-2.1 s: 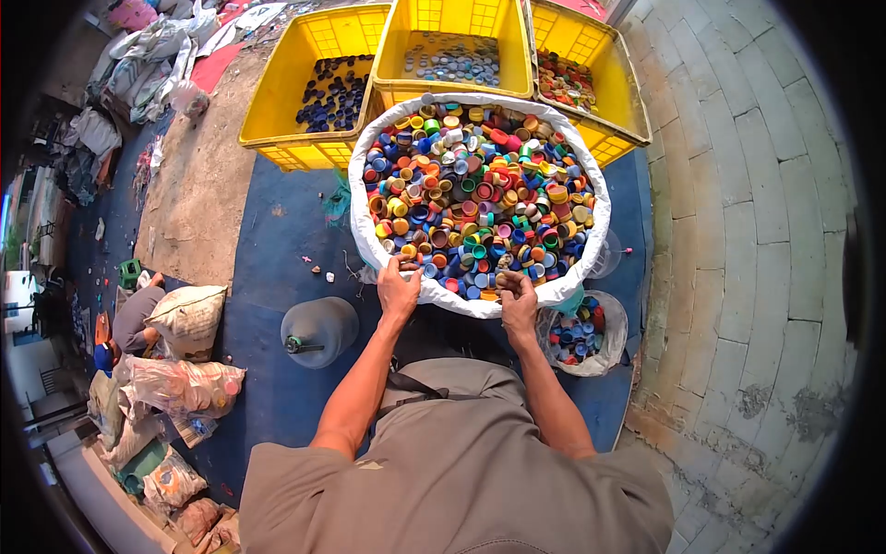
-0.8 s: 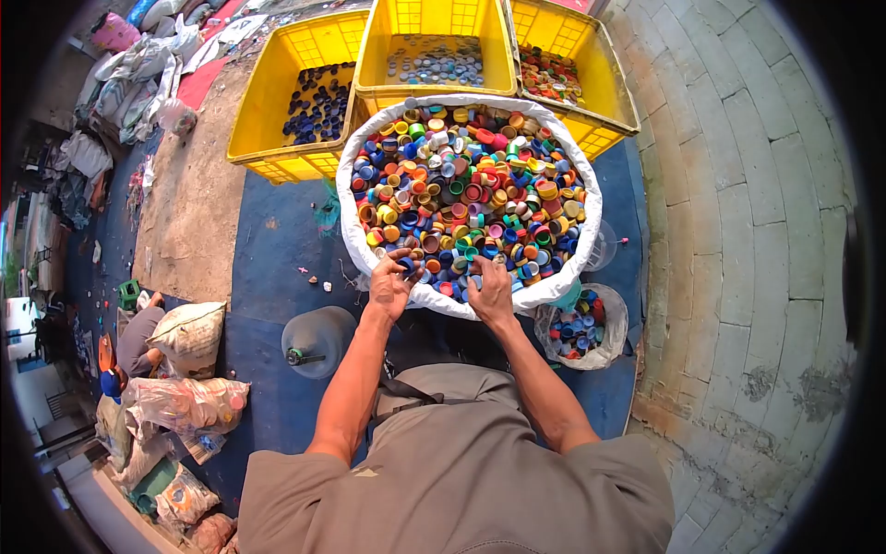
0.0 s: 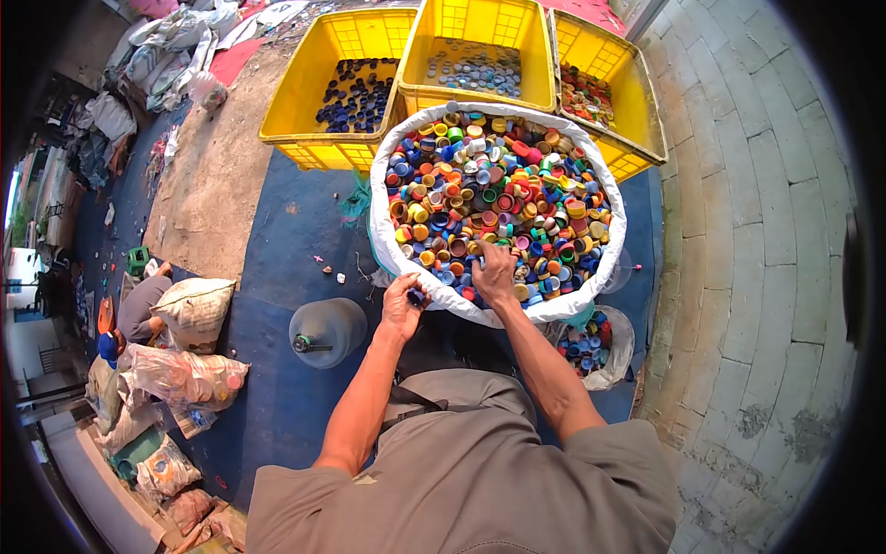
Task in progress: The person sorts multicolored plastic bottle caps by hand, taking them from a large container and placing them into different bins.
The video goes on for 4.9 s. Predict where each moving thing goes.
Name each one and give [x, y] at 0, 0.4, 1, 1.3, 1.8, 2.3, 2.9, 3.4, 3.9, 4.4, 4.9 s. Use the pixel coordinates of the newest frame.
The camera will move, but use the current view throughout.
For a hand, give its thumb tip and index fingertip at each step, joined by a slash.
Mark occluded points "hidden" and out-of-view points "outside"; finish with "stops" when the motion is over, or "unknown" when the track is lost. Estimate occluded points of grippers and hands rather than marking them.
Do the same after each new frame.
bunch of dark blue bottle caps: [415, 296] hidden hidden hidden [465, 282] [423, 298] [369, 297] [263, 126] hidden hidden hidden
bunch of dark blue bottle caps: hidden [539, 309] [551, 340] hidden hidden hidden [396, 281] hidden hidden hidden hidden
left hand: [414, 274]/[417, 273] [498, 270]/[489, 258] [530, 251]/[547, 235] [534, 251]/[534, 237] [464, 269]/[471, 262] [416, 285]/[425, 275] [359, 286]/[366, 279] [240, 143]/[270, 123] [365, 274]/[374, 269] [412, 280]/[404, 272] [431, 264]/[419, 245]
right hand: [476, 261]/[479, 242] [549, 310]/[548, 292] [563, 329]/[558, 317] [550, 301]/[555, 295] [541, 271]/[566, 258] [534, 256]/[551, 246] [405, 269]/[393, 265] [342, 114]/[341, 107] [429, 246]/[440, 222] [490, 284]/[498, 266] [520, 304]/[522, 288]

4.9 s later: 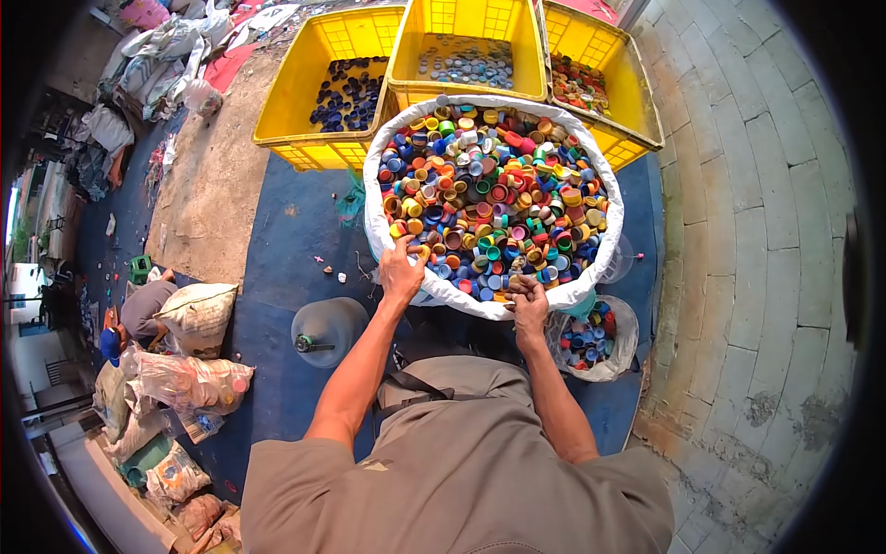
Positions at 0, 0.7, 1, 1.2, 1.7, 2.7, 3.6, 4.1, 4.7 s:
bunch of brown bottle caps: hidden hidden hidden [414, 233] [393, 303] hidden [406, 284] [447, 290] [538, 270]
bunch of brown bottle caps: hidden hidden hidden hidden hidden [507, 302] [523, 263] [530, 242] [570, 299]
left hand: [425, 257]/[412, 238] [431, 243]/[433, 211] [432, 241]/[431, 213] [429, 235]/[425, 225] [384, 285]/[390, 285] [396, 208]/[388, 197] [406, 265]/[412, 261] [454, 269]/[458, 261] [537, 253]/[546, 259]
right hand: [516, 295]/[518, 278] [520, 299]/[522, 284] [515, 298]/[519, 282] [503, 289]/[508, 275] [451, 252]/[458, 215] [527, 293]/[509, 290] [495, 245]/[514, 230] [534, 228]/[527, 229] [580, 296]/[572, 278]

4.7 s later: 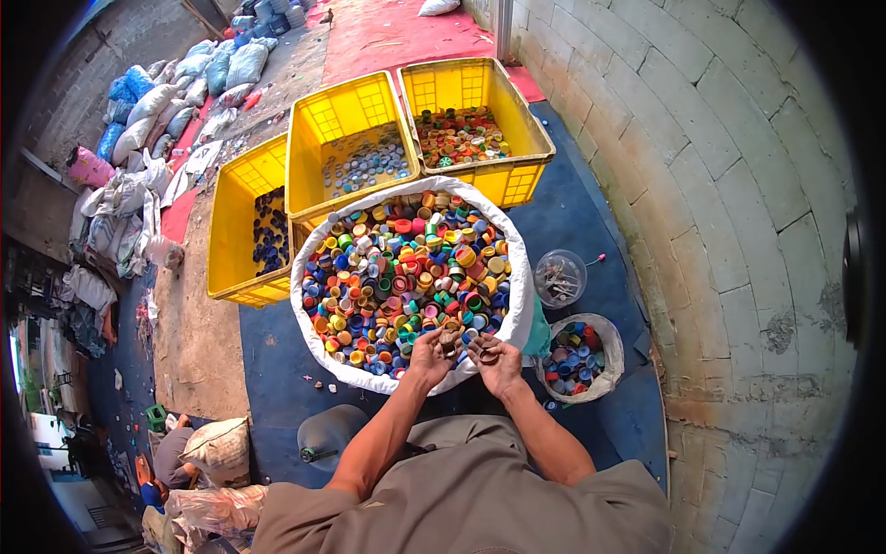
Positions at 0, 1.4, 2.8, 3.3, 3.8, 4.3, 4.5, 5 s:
bunch of teal green bottle caps: hidden hidden [462, 385] [483, 356] [480, 334] [477, 312] [501, 334] [495, 360]
left hand: [439, 327]/[452, 328] [382, 385]/[382, 382] [402, 338]/[393, 318] [400, 333]/[395, 320] [380, 354]/[390, 357] [440, 354]/[434, 347] [459, 349]/[452, 328] [470, 344]/[457, 318]
right hand: [493, 349]/[483, 335] [421, 352]/[417, 327] [471, 379]/[461, 367] [466, 353]/[472, 349] [473, 326]/[463, 301] [473, 319]/[479, 295] [485, 336]/[498, 313] [487, 367]/[500, 346]

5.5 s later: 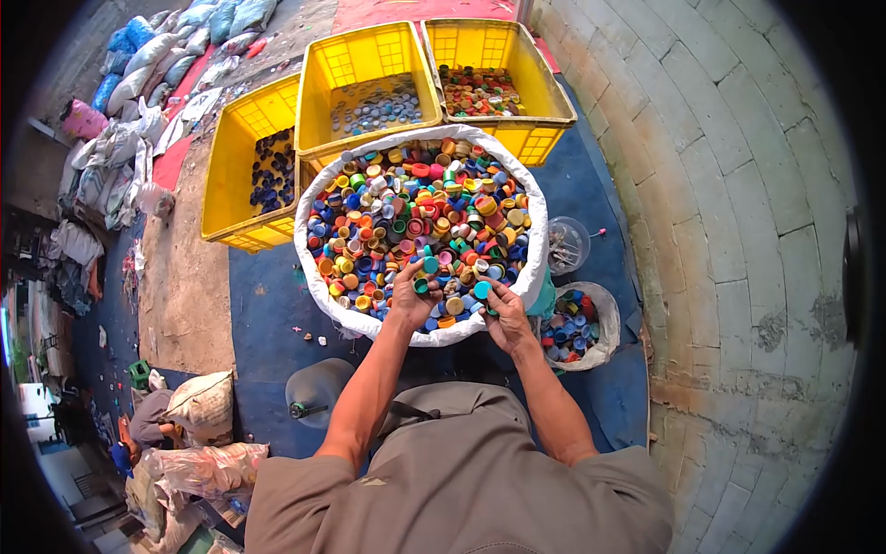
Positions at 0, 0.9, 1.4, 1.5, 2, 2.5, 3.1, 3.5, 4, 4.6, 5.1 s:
bunch of teal green bottle caps: [483, 292] [493, 133] hidden hidden hidden hidden hidden hidden hidden hidden hidden
bunch of teal green bottle caps: [425, 276] [457, 129] hidden hidden hidden hidden hidden hidden hidden hidden hidden
left hand: [417, 259]/[432, 262] [419, 106]/[466, 118] [354, 237]/[370, 238] [359, 264]/[372, 266] [379, 264]/[382, 266] [365, 196]/[348, 206] [391, 216]/[388, 212] [345, 213]/[334, 209] [377, 183]/[356, 182] [396, 208]/[388, 204] [367, 255]/[338, 239]
right hand: [488, 290]/[481, 278] [528, 165]/[505, 139] [508, 251]/[508, 234] [503, 264]/[505, 249] [481, 211]/[491, 206] [451, 179]/[477, 174] [400, 229]/[404, 217] [443, 193]/[447, 182] [402, 170]/[421, 159] [395, 215]/[399, 207] [453, 246]/[454, 225]

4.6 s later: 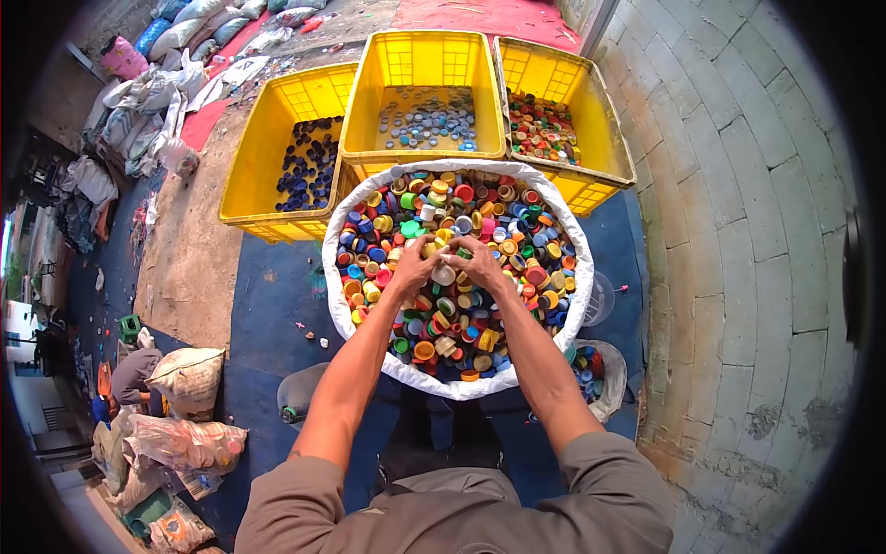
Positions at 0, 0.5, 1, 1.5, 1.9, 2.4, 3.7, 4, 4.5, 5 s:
bunch of white and cream bottle caps: hidden hidden [442, 292] [497, 297] [520, 358] [494, 355] hidden [477, 341] [503, 344] [489, 371]
left hand: [446, 250]/[436, 240] [403, 292]/[374, 267] [433, 381]/[420, 364] [401, 337]/[380, 307] [402, 319]/[392, 293] [398, 308]/[396, 295] [452, 341]/[444, 324] [456, 319]/[462, 328] [430, 321]/[422, 310] [399, 295]/[398, 283]
right hand: [445, 258]/[449, 247] [498, 305]/[504, 282] [436, 302]/[451, 281] [491, 297]/[500, 280] [536, 350]/[523, 335] [491, 348]/[491, 341] [464, 340]/[472, 293] [466, 347]/[478, 299] [513, 330]/[501, 314] [511, 365]/[492, 344]

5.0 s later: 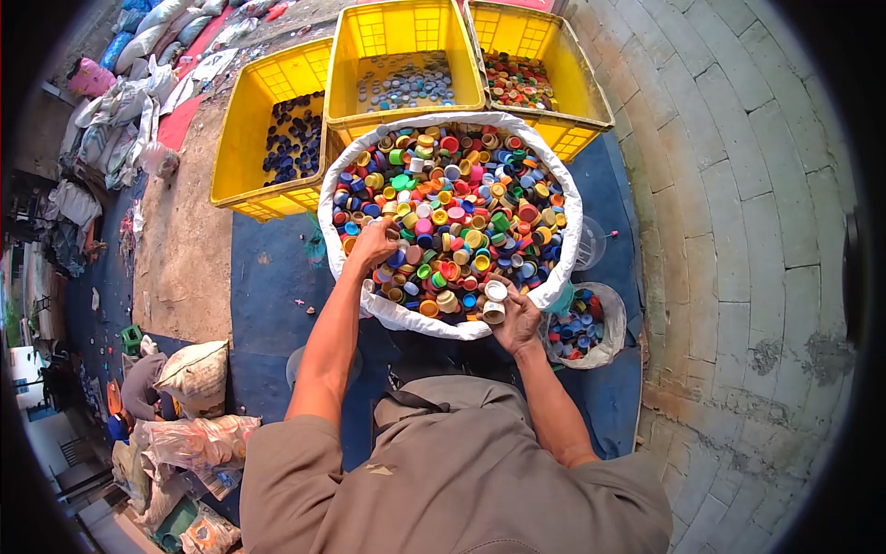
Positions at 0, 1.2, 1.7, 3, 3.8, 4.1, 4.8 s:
bunch of white and cream bottle caps: [494, 302] [500, 291] [506, 304] [501, 310] [507, 312] [509, 301] [527, 259]
bunch of small white bottle caps: hidden hidden hidden [420, 278] [445, 251] [448, 236] [481, 236]
left hand: [397, 243]/[396, 233] [442, 270]/[428, 255] [453, 269]/[450, 254] [417, 245]/[422, 248] [442, 249]/[444, 239] [447, 241]/[449, 234] [465, 211]/[486, 216]
right hand: [515, 293]/[494, 276] [521, 286]/[502, 266] [525, 299]/[507, 277] [520, 304]/[502, 283] [525, 308]/[508, 286] [528, 296]/[509, 274] [547, 262]/[534, 242]

